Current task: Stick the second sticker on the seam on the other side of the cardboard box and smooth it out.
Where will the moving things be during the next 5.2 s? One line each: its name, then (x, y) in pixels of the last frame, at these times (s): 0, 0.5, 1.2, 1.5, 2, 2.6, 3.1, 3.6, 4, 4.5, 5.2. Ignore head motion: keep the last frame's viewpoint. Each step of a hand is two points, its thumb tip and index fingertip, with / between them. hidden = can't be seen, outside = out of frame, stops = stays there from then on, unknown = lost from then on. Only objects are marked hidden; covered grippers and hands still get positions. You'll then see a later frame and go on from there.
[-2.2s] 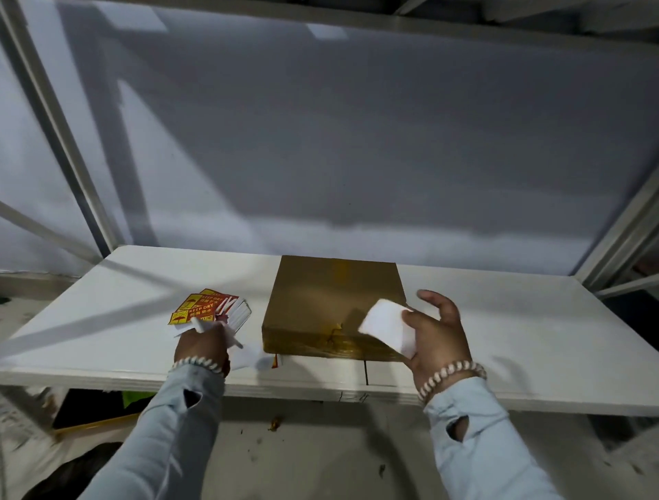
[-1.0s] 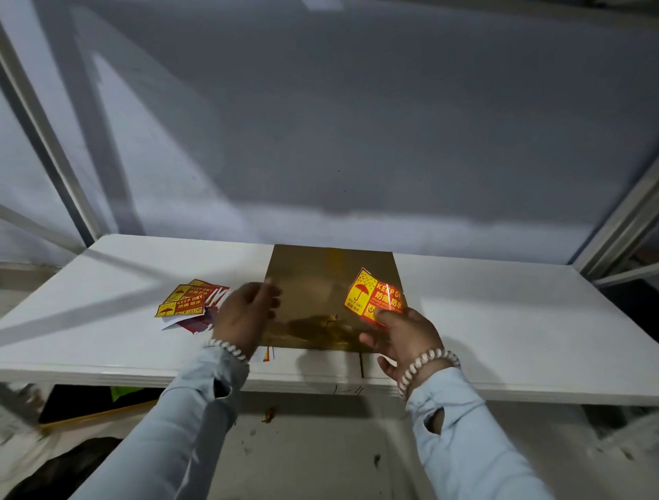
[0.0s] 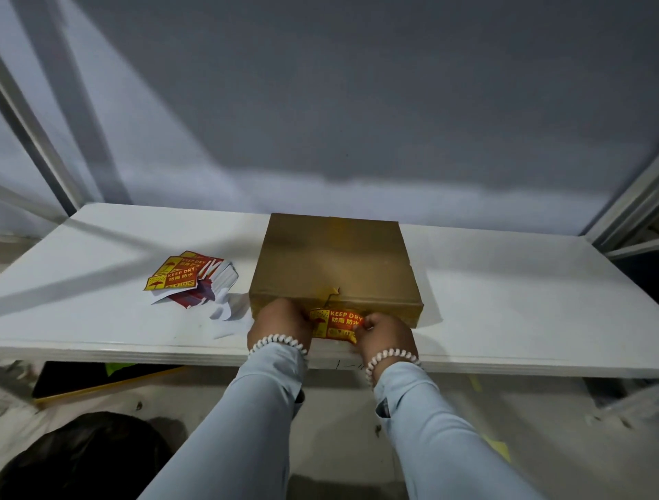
red and yellow KEEP DRY sticker: (336, 324) (343, 319) (344, 315) (345, 315) (345, 312) (344, 312) (343, 309) (342, 308) (343, 308) (348, 304) (348, 304)
left hand: (310, 319)/(309, 326) (311, 316)/(314, 327) (308, 313)/(313, 324) (308, 306)/(290, 290) (331, 307)/(316, 278) (322, 305)/(313, 279) (333, 315)/(317, 276) (316, 304)/(312, 278) (338, 320)/(310, 289) (322, 300)/(313, 282) (281, 276)/(265, 289)
right hand: (358, 321)/(357, 326) (356, 317)/(362, 323) (356, 313)/(360, 323) (356, 310)/(361, 330) (354, 303)/(360, 325) (353, 302)/(366, 331) (339, 322)/(358, 276) (351, 313)/(353, 271) (350, 310)/(355, 276) (361, 302)/(355, 284) (324, 298)/(347, 268)

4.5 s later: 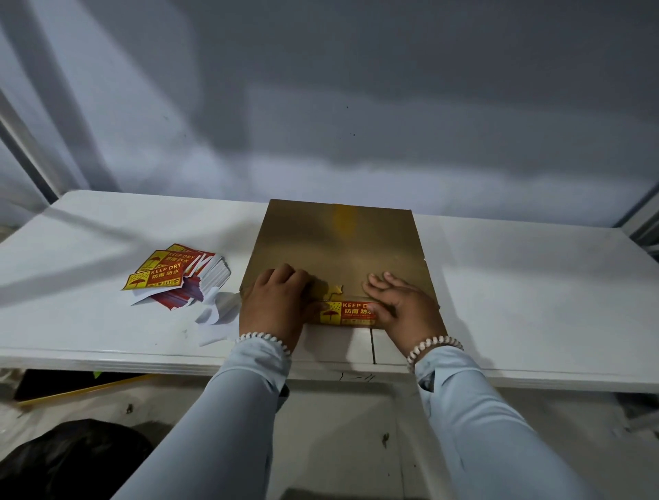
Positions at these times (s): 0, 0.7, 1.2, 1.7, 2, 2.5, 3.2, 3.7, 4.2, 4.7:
brown cardboard box: (340, 263) (340, 263) (340, 263) (344, 260) (357, 267) (368, 270) (394, 299) (386, 286) (324, 245) (385, 271)
red and yellow KEEP DRY sticker: (347, 312) (347, 312) (347, 312) (347, 312) (384, 313) (460, 296) hidden hidden hidden hidden
left hand: (323, 301)/(313, 279) (276, 272)/(258, 286) (276, 271)/(256, 283) (279, 270)/(257, 281) (294, 254)/(287, 283) (373, 282)/(348, 299) (295, 263)/(312, 309) (324, 270)/(312, 288) (355, 254)/(302, 284) (274, 259)/(257, 279)
right hand: (369, 303)/(362, 282) (326, 298)/(353, 262) (352, 307)/(361, 271) (436, 288)/(444, 280) (440, 282)/(455, 298) (419, 277)/(431, 292) (504, 287)/(475, 303) (510, 273)/(474, 289) (396, 267)/(383, 284) (510, 274)/(490, 280)

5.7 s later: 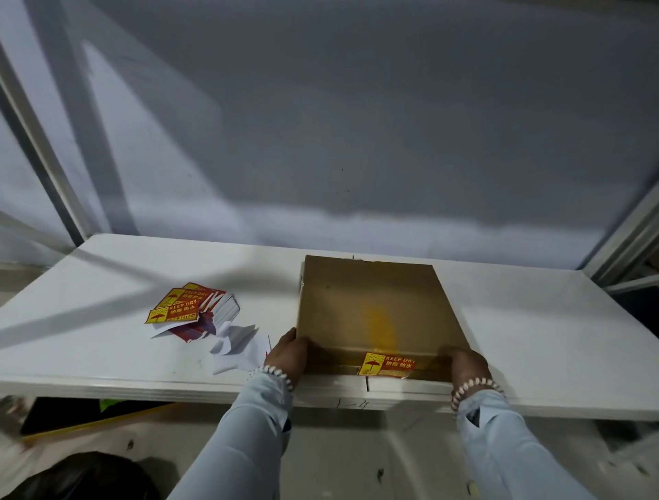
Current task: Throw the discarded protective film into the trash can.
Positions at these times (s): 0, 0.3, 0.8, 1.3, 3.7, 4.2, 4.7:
curled white backing film: (234, 339) (234, 339) (234, 339) (231, 332) outside stops
flat white backing film with red corner: (242, 358) (242, 358) (242, 358) (242, 358) (242, 358) (223, 362) (121, 405)
left hand: (309, 336)/(312, 339) (310, 326)/(316, 342) (217, 339)/(224, 330) (218, 346)/(220, 352) (104, 457)/(115, 444) (164, 408)/(171, 400) (113, 419)/(117, 436)
right hand: (436, 348)/(446, 352) (451, 345)/(462, 355) (291, 311)/(292, 288) (215, 372)/(220, 338) (142, 383)/(146, 365) (201, 387)/(226, 347) (141, 421)/(144, 403)

